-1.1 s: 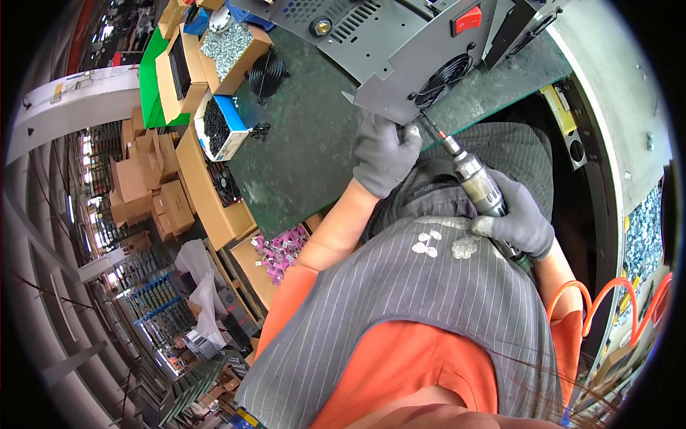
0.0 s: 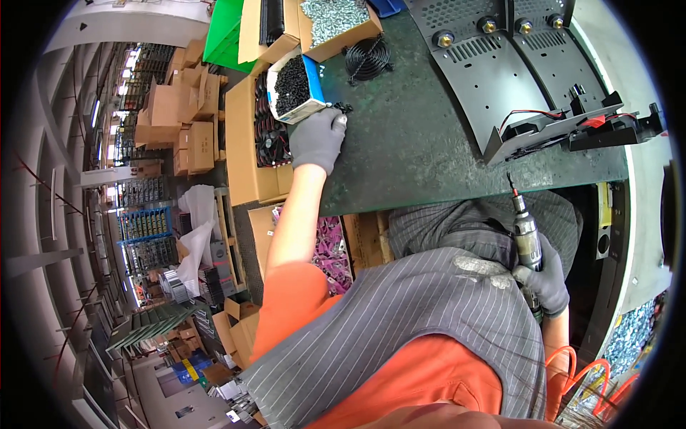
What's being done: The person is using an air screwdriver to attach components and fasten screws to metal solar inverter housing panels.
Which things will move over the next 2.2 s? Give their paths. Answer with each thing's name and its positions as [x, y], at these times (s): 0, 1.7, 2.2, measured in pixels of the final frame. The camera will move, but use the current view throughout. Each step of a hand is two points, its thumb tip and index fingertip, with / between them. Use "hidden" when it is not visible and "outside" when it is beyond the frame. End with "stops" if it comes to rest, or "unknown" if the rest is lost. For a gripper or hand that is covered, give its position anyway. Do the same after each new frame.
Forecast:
silver air screwdriver: [527, 245] [561, 243] [561, 224]
gray metal inverter housing with fan and red switch: [520, 91] [474, 70] [461, 69]
left hand: [345, 117]/[339, 116] [467, 112]/[471, 94] [492, 104]/[496, 90]
right hand: [518, 273]/[524, 238] [547, 274]/[556, 234] [550, 252]/[553, 217]

